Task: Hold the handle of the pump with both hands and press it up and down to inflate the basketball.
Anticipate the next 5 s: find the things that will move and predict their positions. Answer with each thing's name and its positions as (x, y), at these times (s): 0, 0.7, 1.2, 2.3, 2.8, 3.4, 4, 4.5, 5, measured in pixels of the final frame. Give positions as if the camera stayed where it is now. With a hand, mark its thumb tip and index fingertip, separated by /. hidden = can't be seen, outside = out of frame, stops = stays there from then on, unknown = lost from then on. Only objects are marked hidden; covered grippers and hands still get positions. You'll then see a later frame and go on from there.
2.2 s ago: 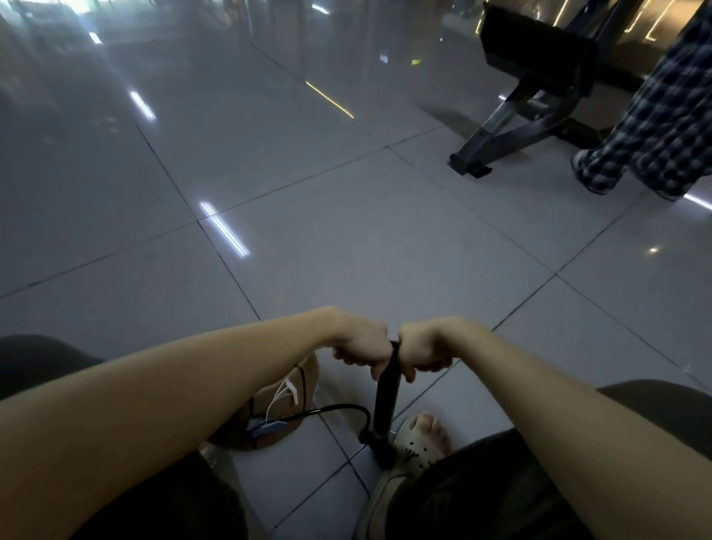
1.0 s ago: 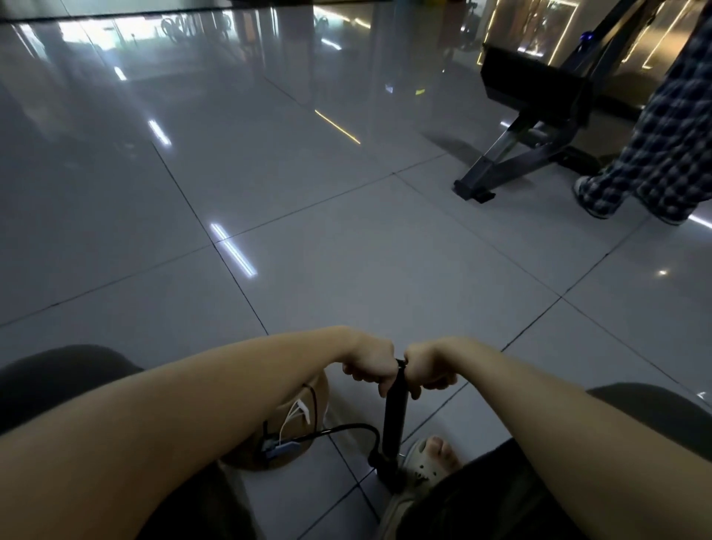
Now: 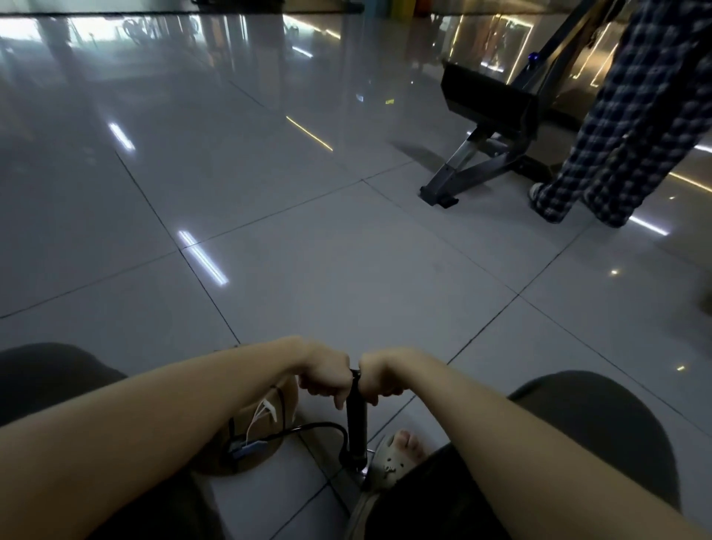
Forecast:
black hand air pump: (356, 421) (365, 403) (362, 405) (364, 376) (362, 416) (369, 359) (360, 416) (365, 373) (364, 429)
left hand: (334, 406)/(330, 396) (349, 377)/(345, 367) (348, 371)/(340, 356) (352, 318)/(345, 301) (347, 396)/(344, 394) (356, 303)/(353, 280) (343, 393)/(338, 385) (349, 328)/(348, 316) (347, 404)/(343, 399)
right hand: (374, 398)/(376, 396) (388, 375)/(389, 371) (385, 372)/(389, 363) (392, 320)/(393, 304) (384, 398)/(387, 396) (403, 305)/(400, 294) (380, 396)/(383, 395) (393, 333)/(395, 313) (389, 411)/(389, 408)

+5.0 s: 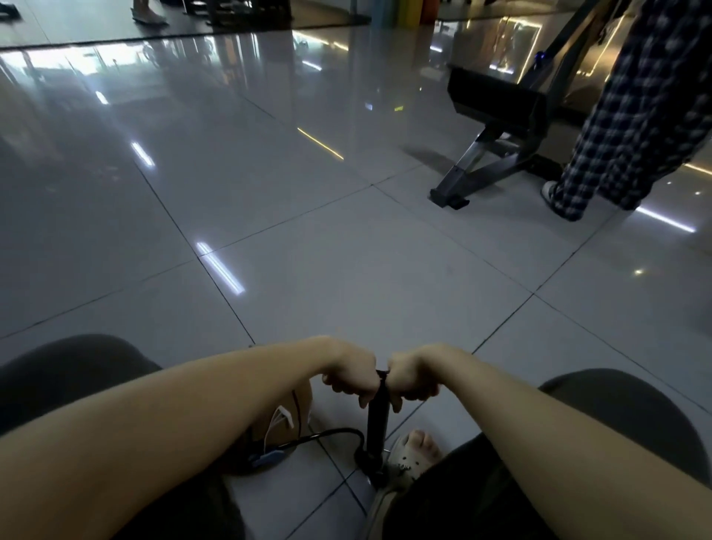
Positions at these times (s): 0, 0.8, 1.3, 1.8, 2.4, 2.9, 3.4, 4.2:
black hand air pump: (377, 422) (377, 410) (376, 359) (374, 408) (373, 348) (375, 405) (379, 350) (375, 419)
left hand: (360, 398)/(357, 393) (361, 386)/(358, 386) (362, 305)/(355, 293) (361, 381)/(356, 379) (365, 291)/(359, 275) (368, 382)/(360, 384) (374, 298)/(365, 281) (367, 397)/(359, 388)
right hand: (402, 405)/(402, 402) (402, 390)/(403, 385) (404, 308)/(401, 299) (400, 384)/(400, 381) (405, 295)/(401, 286) (399, 386)/(395, 388) (410, 300)/(410, 289) (404, 402)/(410, 395)

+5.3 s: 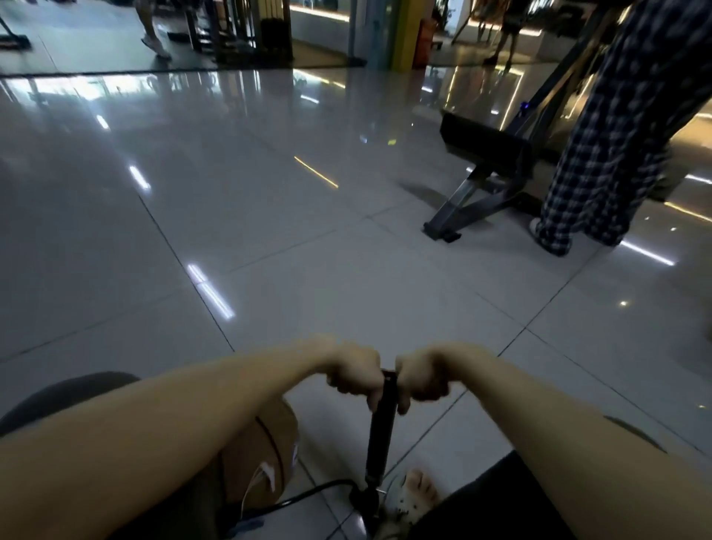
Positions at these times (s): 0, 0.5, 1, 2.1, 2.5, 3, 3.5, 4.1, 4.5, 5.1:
black hand air pump: (379, 438) (377, 429) (379, 436) (384, 419) (379, 428) (375, 447) (377, 432) (377, 425) (378, 427) (375, 421)
left hand: (369, 406)/(363, 394) (362, 395)/(357, 390) (368, 405)/(361, 397) (370, 377)/(362, 365) (363, 389)/(360, 381) (364, 415)/(356, 406) (366, 401)/(362, 390) (366, 391)/(358, 365) (365, 396)/(363, 372) (364, 384)/(359, 365)
right hand: (401, 410)/(407, 409) (402, 396)/(401, 393) (405, 406)/(405, 411) (407, 380)/(410, 372) (406, 392)/(405, 385) (400, 419)/(403, 415) (407, 403)/(408, 400) (404, 389)/(406, 377) (409, 397)/(409, 382) (401, 383)/(402, 374)

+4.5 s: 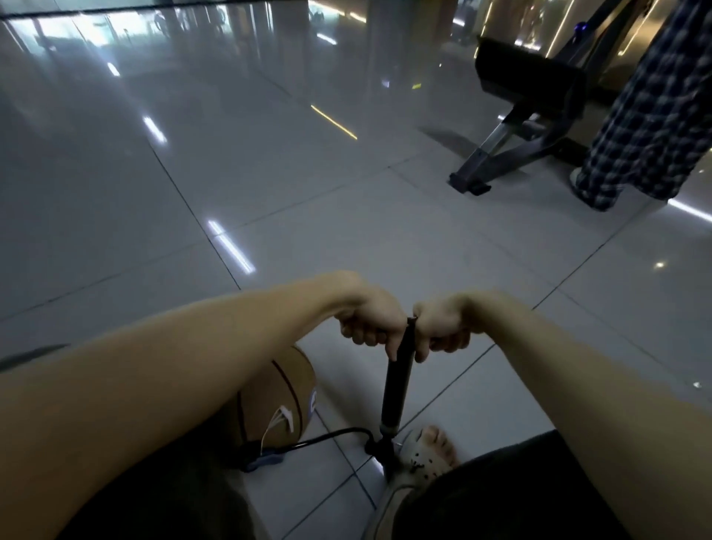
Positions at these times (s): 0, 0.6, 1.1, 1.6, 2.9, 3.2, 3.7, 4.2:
black hand air pump: (396, 387) (393, 382) (394, 393) (395, 393) (400, 355) (395, 397) (394, 397) (393, 389)
left hand: (382, 355)/(380, 330) (382, 343)/(376, 323) (380, 364)/(377, 347) (386, 359)/(379, 342) (383, 298)/(380, 276) (381, 373)/(377, 366) (380, 363)/(374, 346) (380, 362)/(377, 350)
right hand: (430, 357)/(431, 342) (423, 343)/(424, 334) (424, 369)/(424, 364) (423, 359)/(427, 349) (434, 300)/(436, 284) (424, 373)/(426, 368) (424, 361)/(425, 353) (424, 363)/(425, 357)

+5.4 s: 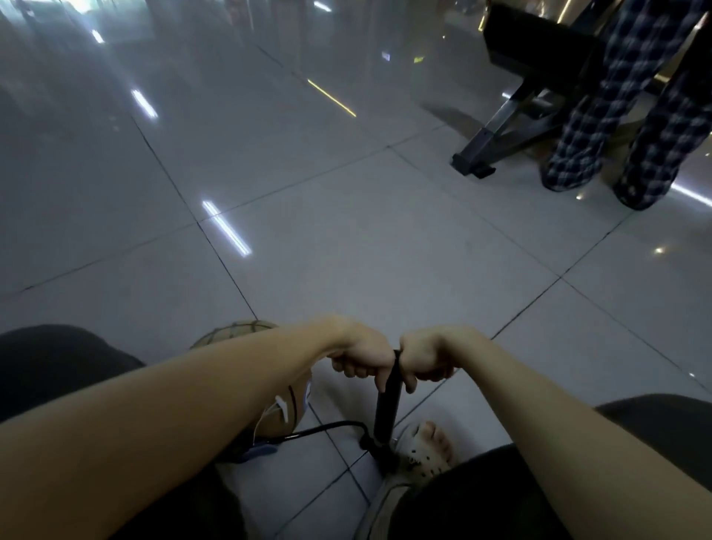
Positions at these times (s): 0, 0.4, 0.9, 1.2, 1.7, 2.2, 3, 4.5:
black hand air pump: (387, 405) (388, 391) (392, 387) (389, 410) (402, 364) (391, 419) (391, 401) (390, 385)
left hand: (372, 388)/(370, 370) (374, 344)/(367, 320) (376, 350)/(376, 336) (376, 384)/(373, 374) (383, 311)/(383, 289) (379, 395)/(376, 396) (377, 376)/(373, 369) (381, 351)/(377, 334)
right hand: (416, 387)/(416, 384) (422, 342)/(425, 331) (423, 354)/(423, 348) (416, 384)/(421, 383) (440, 316)/(442, 296) (418, 399)/(423, 396) (421, 379)/(424, 373) (421, 357)/(426, 349)

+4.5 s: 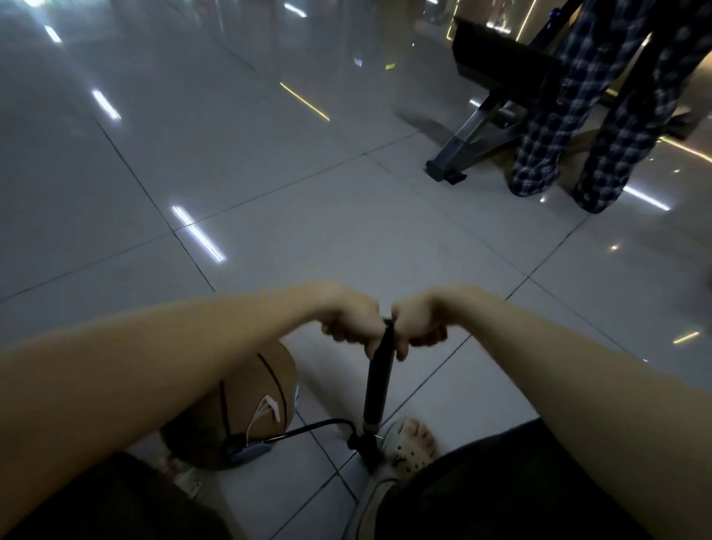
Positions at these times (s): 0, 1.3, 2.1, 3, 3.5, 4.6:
black hand air pump: (377, 386) (387, 335) (381, 386) (377, 400) (389, 346) (387, 346)
left hand: (367, 354)/(363, 339) (375, 278)/(373, 250) (366, 352)/(362, 337) (362, 375)/(357, 368) (374, 290)/(372, 269) (370, 291)/(370, 273)
right hand: (405, 358)/(409, 350) (421, 284)/(424, 261) (408, 346)/(409, 345) (400, 375)/(402, 374) (422, 293)/(425, 280) (420, 295)/(424, 280)

